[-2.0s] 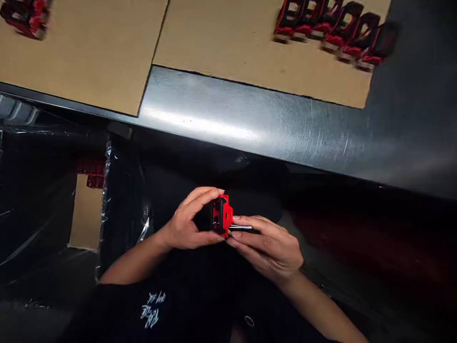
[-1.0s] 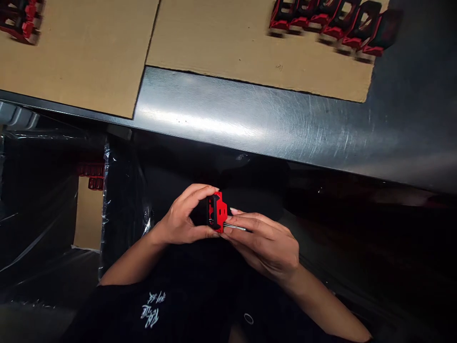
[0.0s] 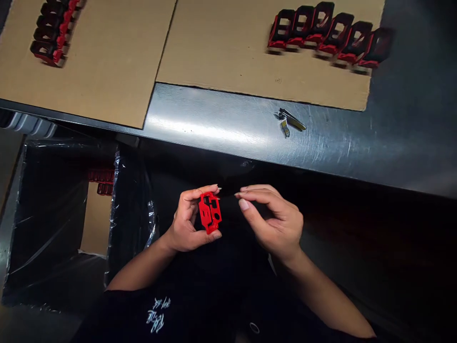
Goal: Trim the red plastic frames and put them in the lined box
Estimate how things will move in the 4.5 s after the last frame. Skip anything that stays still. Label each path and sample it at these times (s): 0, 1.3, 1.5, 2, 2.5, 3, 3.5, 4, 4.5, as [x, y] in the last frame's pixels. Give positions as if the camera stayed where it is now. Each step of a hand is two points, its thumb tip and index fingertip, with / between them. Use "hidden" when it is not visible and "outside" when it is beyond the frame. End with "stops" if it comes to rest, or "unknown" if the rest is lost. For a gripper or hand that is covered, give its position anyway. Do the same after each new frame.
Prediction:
red and black plastic frame: [210, 212] [219, 227] [220, 228] [220, 230] [221, 229] [222, 230] [221, 228] [220, 224] [225, 227]
left hand: [222, 240]/[204, 195] [227, 241]/[222, 219] [227, 244]/[220, 216] [228, 246]/[223, 217] [226, 244]/[225, 217] [226, 248]/[225, 218] [225, 246]/[224, 217] [227, 244]/[222, 210] [232, 245]/[229, 213]
right hand: [243, 198]/[239, 197] [223, 223]/[230, 239] [229, 227]/[222, 240] [229, 229]/[224, 243] [226, 227]/[226, 240] [229, 229]/[228, 243] [230, 227]/[222, 237] [232, 223]/[216, 217] [229, 216]/[219, 216]

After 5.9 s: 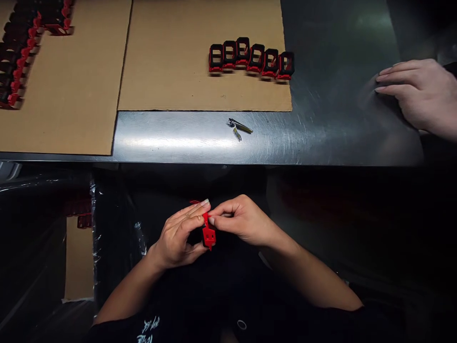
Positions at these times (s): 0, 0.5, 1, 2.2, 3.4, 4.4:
red and black plastic frame: [208, 232] [208, 232] [207, 233] [194, 219] [163, 238] [68, 225]
left hand: [215, 245]/[209, 217] [215, 249]/[209, 218] [213, 248]/[208, 218] [205, 248]/[190, 198] [156, 243]/[153, 239] [75, 224]/[69, 227]
right hand: [208, 219]/[206, 226] [209, 221]/[206, 228] [209, 224]/[203, 227] [209, 242]/[195, 229] [181, 236]/[171, 222] [185, 212]/[185, 206]

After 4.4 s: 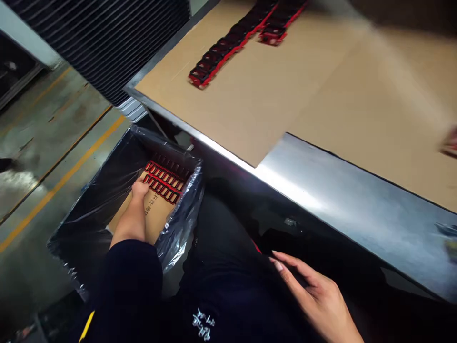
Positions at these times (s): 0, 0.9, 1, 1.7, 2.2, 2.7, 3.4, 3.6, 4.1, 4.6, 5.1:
red and black plastic frame: hidden outside outside [383, 331] outside outside outside outside outside [365, 329] [356, 323]
red and black plastic frame: hidden outside outside [355, 310] outside outside [321, 341] outside outside [338, 336] [330, 323]
left hand: [150, 181]/[145, 179] [225, 216]/[218, 214] [265, 240]/[253, 240] [388, 339]/[343, 290] outside outside outside/[340, 330] outside outside outside [339, 285]/[327, 327]
right hand: [277, 265]/[271, 253] outside outside [316, 341]/[340, 319] outside outside/[344, 334] outside/[348, 313] outside/[370, 329] outside/[370, 308] [326, 327]/[370, 296] [328, 320]/[352, 286]

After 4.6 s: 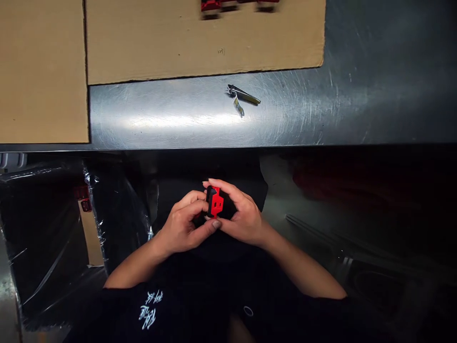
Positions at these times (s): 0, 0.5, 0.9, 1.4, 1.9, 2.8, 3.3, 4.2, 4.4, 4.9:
red and black plastic frame: [215, 202] [205, 205] [206, 198] [211, 200] [206, 191] [202, 196] [201, 196] [199, 201] stops
red and black plastic frame: [199, 220] [193, 217] [188, 214] hidden hidden [184, 204] [185, 206] [178, 212] [179, 213] [184, 208]
left hand: [220, 222]/[216, 216] [187, 189]/[199, 218] [207, 214]/[208, 215] [209, 214]/[211, 211] [193, 198]/[201, 194] [211, 216]/[195, 172] [209, 208]/[192, 173] [216, 227]/[166, 176] [217, 228]/[167, 178] [210, 217]/[184, 174]
right hand: [209, 216]/[207, 180] [204, 212]/[193, 183] [203, 215]/[198, 174] [227, 182]/[214, 206] [205, 208]/[206, 209] [203, 211]/[195, 213] [201, 205]/[205, 181] [206, 192]/[197, 196] [207, 194]/[198, 196] [208, 193]/[201, 194]

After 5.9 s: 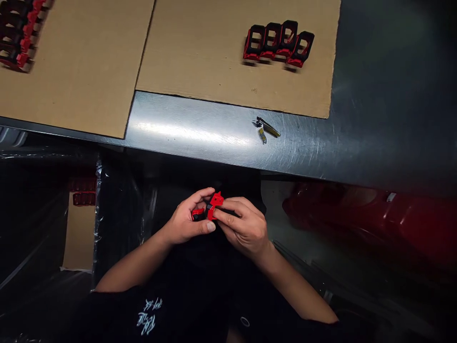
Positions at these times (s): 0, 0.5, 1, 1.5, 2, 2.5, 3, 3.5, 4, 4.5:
metal nail clippers: [266, 128] [266, 128] [251, 212] [245, 229] [245, 228] [245, 227] [239, 229] [274, 125] [276, 114] [276, 114]
red and black plastic frame: [215, 206] [215, 209] [224, 211] [225, 218] [226, 216] [225, 215] [223, 215] [205, 210] [211, 213] [220, 224]
red and black plastic frame: [199, 212] [200, 214] [204, 217] [205, 222] [206, 221] [206, 220] [205, 219] [191, 217] [196, 217] hidden
left hand: [213, 227]/[215, 190] [220, 236]/[214, 189] [222, 230]/[222, 187] [223, 233]/[228, 192] [223, 232]/[228, 192] [226, 233]/[230, 192] [225, 233]/[228, 192] [219, 233]/[199, 194] [222, 232]/[204, 200] [220, 227]/[221, 220]
right hand: [214, 215]/[205, 215] [263, 147]/[286, 123] [256, 218]/[252, 203] [237, 238]/[235, 236] [236, 236]/[236, 235] [236, 235]/[236, 233] [237, 237]/[231, 236] [267, 136]/[274, 137] [229, 207]/[223, 200] [224, 218]/[217, 226]

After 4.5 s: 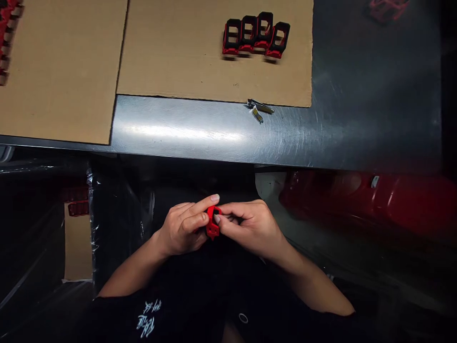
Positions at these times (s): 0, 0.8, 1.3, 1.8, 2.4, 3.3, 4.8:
left hand: [214, 225]/[211, 218] [216, 229]/[213, 217] [213, 226]/[215, 218] [214, 227]/[216, 218] [214, 231]/[216, 216] [220, 241]/[209, 207] [217, 238]/[218, 216]
right hand: [216, 216]/[209, 224] [221, 224]/[215, 232] [220, 221]/[215, 229] [222, 222]/[217, 230] [226, 223]/[213, 228] [243, 187]/[236, 189] [220, 217]/[214, 221]

